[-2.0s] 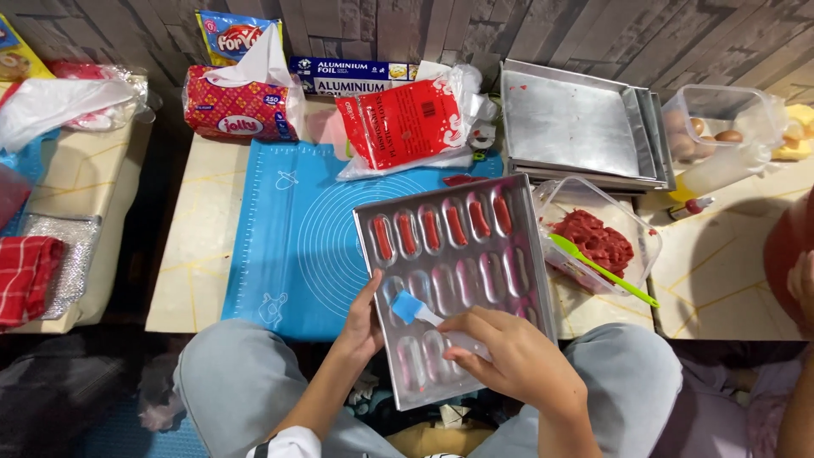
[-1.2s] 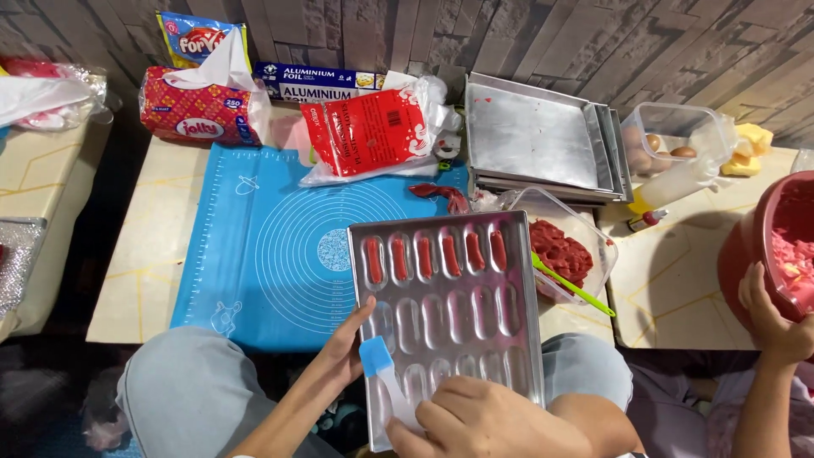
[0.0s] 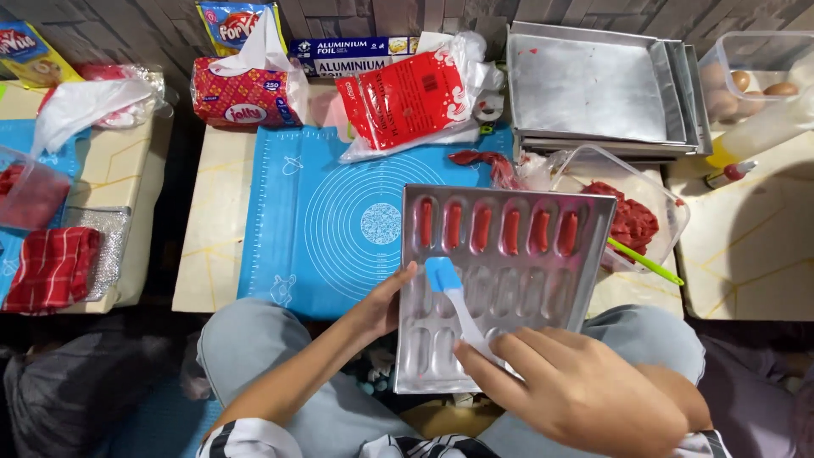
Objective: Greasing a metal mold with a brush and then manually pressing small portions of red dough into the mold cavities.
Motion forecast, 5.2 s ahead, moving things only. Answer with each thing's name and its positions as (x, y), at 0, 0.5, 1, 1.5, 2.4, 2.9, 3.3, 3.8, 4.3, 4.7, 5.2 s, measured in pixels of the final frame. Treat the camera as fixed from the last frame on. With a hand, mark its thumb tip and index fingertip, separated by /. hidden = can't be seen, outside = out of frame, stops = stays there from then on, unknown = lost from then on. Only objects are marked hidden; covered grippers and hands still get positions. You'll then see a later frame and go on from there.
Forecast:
metal mold tray with oval cavities: (499, 290) (489, 292) (487, 293) (487, 295) (483, 295) (485, 298) (480, 302) (477, 302) (469, 278) (470, 279) (474, 286)
blue silicone brush with clear handle: (460, 308) (438, 305) (433, 297) (428, 300) (429, 290) (438, 296) (459, 230) (441, 247) (421, 288) (425, 276) (506, 199)
left hand: (416, 271)/(435, 263) (406, 273)/(431, 271) (406, 280)/(429, 267) (408, 278)/(426, 271) (405, 283)/(423, 265) (406, 283)/(425, 264) (409, 285)/(425, 266) (409, 283)/(422, 265) (388, 260)/(416, 258) (390, 263)/(417, 253) (393, 267)/(410, 255)
right hand: (498, 385)/(464, 340) (470, 361)/(434, 330) (468, 352)/(431, 318) (462, 349)/(427, 318) (470, 343)/(434, 308) (484, 348)/(450, 311) (507, 258)/(496, 236) (478, 285)/(461, 265) (457, 340)/(432, 314) (461, 315)/(436, 291) (548, 213)/(536, 200)

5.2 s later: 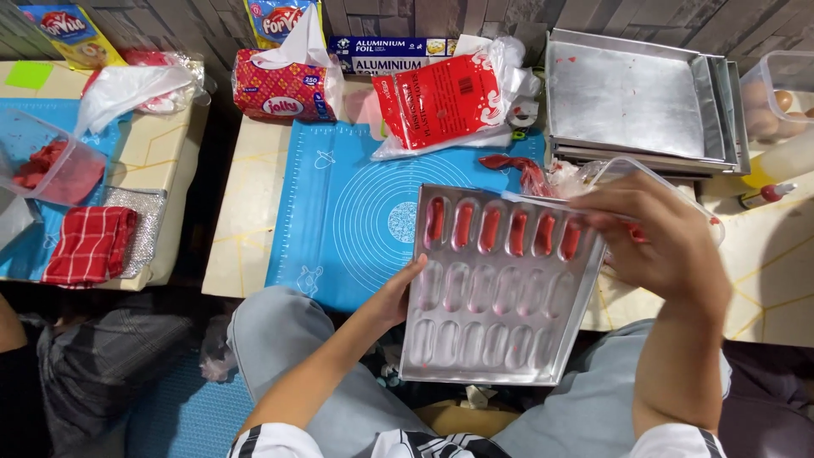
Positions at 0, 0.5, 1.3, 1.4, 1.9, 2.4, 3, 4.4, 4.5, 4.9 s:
metal mold tray with oval cavities: (499, 288) (490, 287) (491, 272) (490, 269) (492, 271) stops
blue silicone brush with clear handle: (547, 201) (502, 214) (473, 279) (471, 279) (463, 277) (466, 275) (494, 270) stops
left hand: (419, 263)/(434, 253) (418, 263)/(431, 250) (407, 254)/(424, 250) stops
right hand: (589, 217)/(579, 204) (562, 240)/(539, 217) (511, 335)/(477, 304) (503, 338)/(471, 302) (500, 339)/(458, 301) (505, 328)/(465, 290) (540, 340)/(500, 293) (542, 344)/(496, 301) (542, 345)/(494, 304) (544, 342)/(498, 294)

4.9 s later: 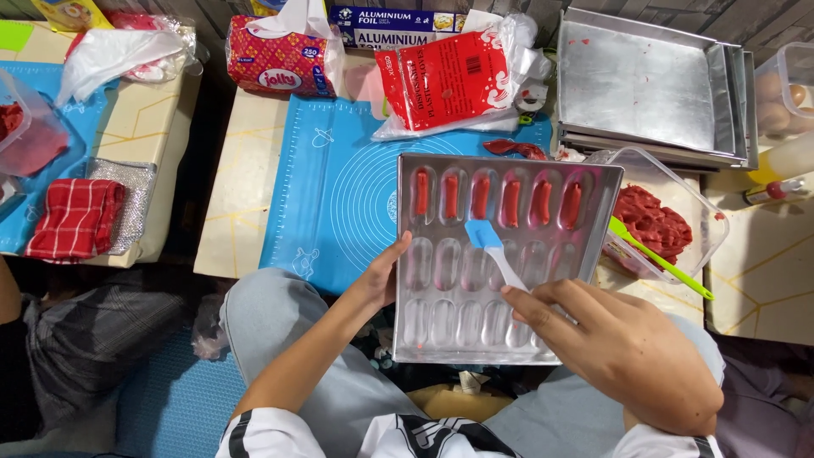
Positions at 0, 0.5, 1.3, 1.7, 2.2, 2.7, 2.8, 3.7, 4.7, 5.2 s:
metal mold tray with oval cavities: (500, 262) (497, 266) (494, 265) (489, 259) (479, 246) stops
blue silicone brush with clear handle: (502, 263) (536, 228) (557, 200) (561, 200) (562, 224) (549, 214) (546, 213) (529, 224) (513, 235) (511, 240)
left hand: (407, 239)/(428, 230) (411, 241)/(429, 237) (408, 240)/(426, 232) (402, 234)/(424, 229) (382, 224)/(409, 230) (385, 225)/(410, 226) (384, 224)/(411, 226) (386, 224)/(410, 214) stops
right hand: (554, 335)/(509, 285) (592, 283)/(577, 262) (606, 251)/(595, 224) (606, 257)/(595, 227) (599, 272)/(603, 251) (590, 254)/(593, 232) (587, 251)/(590, 229) (559, 268)/(565, 244) (544, 293)/(523, 260) (546, 300)/(530, 277)

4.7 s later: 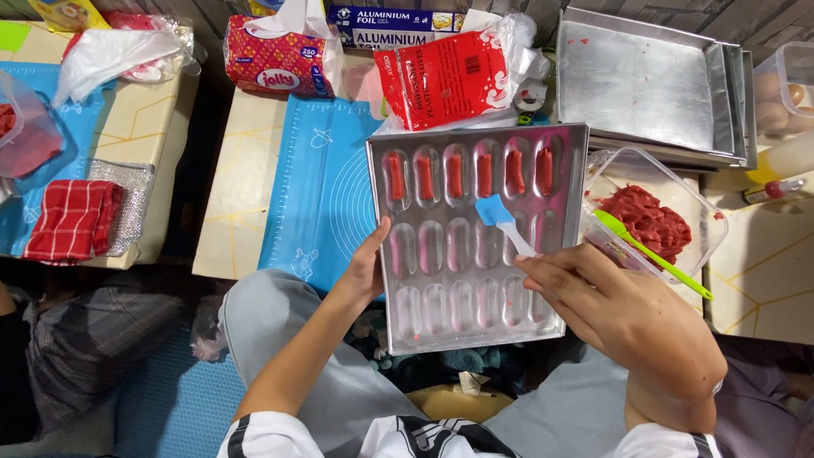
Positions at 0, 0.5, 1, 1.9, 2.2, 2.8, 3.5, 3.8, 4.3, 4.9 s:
metal mold tray with oval cavities: (476, 242) (477, 242) (479, 244) (450, 230) (446, 239) (452, 249) (459, 254) (465, 254) stops
blue silicone brush with clear handle: (513, 234) (511, 239) (514, 236) (560, 227) (562, 205) (528, 188) (524, 202) (526, 193) (513, 187) (510, 188)
left hand: (386, 224)/(411, 214) (387, 224)/(412, 213) (389, 225)/(415, 220) (369, 206)/(388, 196) (378, 207)/(394, 201) (406, 222)/(384, 208) (379, 239)/(380, 228) (385, 240)/(383, 231) stops
right hand: (544, 292)/(523, 259) (546, 298)/(530, 276) (553, 299)/(536, 278) (592, 251)/(597, 235) (576, 210)/(600, 192) (549, 185)/(548, 175) (548, 206)/(544, 193) (546, 197)/(544, 185) (525, 208)/(518, 203) (524, 208)/(517, 203)

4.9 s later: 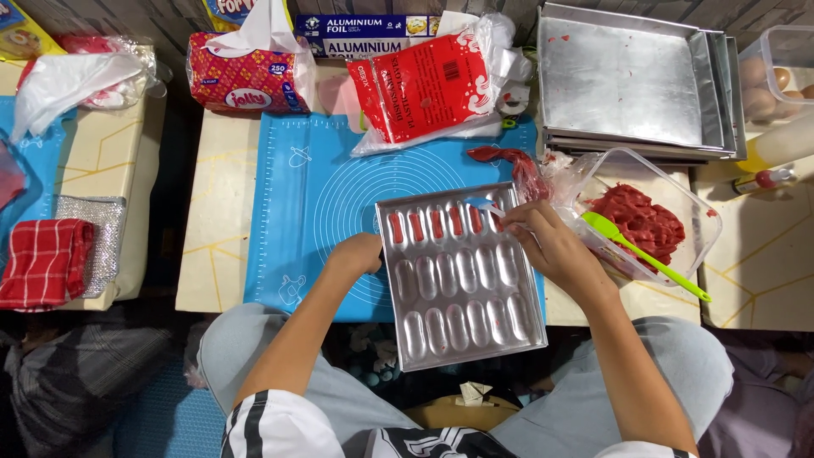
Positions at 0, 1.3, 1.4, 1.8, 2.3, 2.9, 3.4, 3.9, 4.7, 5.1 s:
blue silicone brush with clear handle: (499, 211) (512, 219) (515, 214) (518, 206) (520, 204) (532, 211) (530, 229) stops
right hand: (515, 232)/(507, 226) (547, 204)/(538, 207) (556, 200)/(548, 200) (540, 209)/(538, 206) (540, 210)/(535, 206) (546, 212)/(546, 209) (542, 227)/(546, 223) (540, 236)/(538, 229) (538, 236)/(533, 230) (541, 230)/(538, 227)

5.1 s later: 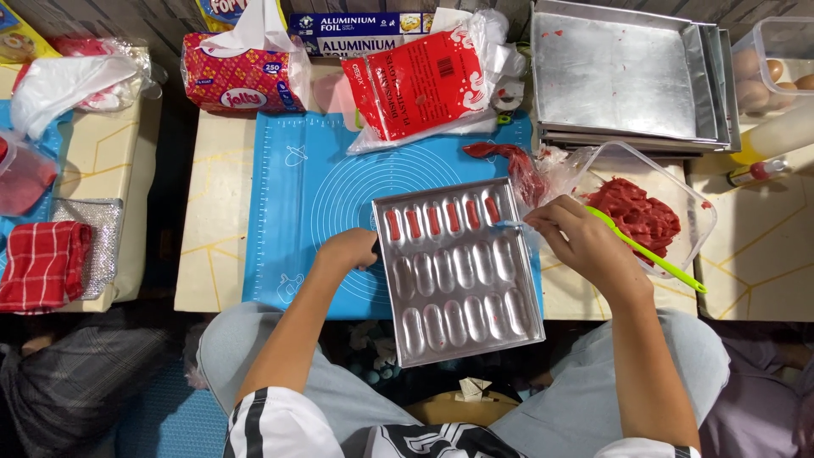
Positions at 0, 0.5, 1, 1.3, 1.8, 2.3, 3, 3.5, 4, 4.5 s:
metal mold tray with oval cavities: (457, 270) (457, 268) (456, 271) (455, 271) (423, 275) (423, 278) (425, 273) (429, 285) (437, 200) (435, 167)
blue silicone brush with clear handle: (521, 224) (525, 206) (541, 190) (560, 168) (500, 198) hidden hidden hidden hidden hidden
plastic piping bag with red dough: (524, 173) (524, 173) (524, 173) (524, 173) (524, 173) (513, 177) (516, 181) (535, 198) (531, 248) (509, 261)
left hand: (369, 258)/(365, 254) (368, 244)/(358, 242) (368, 239)/(360, 239) (377, 220)/(365, 210) (325, 232)/(318, 215) (330, 223)/(323, 215) (350, 251)/(326, 273) (349, 242)/(344, 232) (375, 252)/(378, 236) (380, 247)/(380, 220)
right hand: (537, 224)/(533, 221) (551, 203)/(542, 202) (583, 196)/(567, 192) (590, 188)/(581, 196) (516, 223)/(514, 212) (505, 194)/(509, 183) (510, 161)/(518, 154) (520, 163)/(518, 182) (541, 186)/(531, 210) (508, 200)/(512, 235)

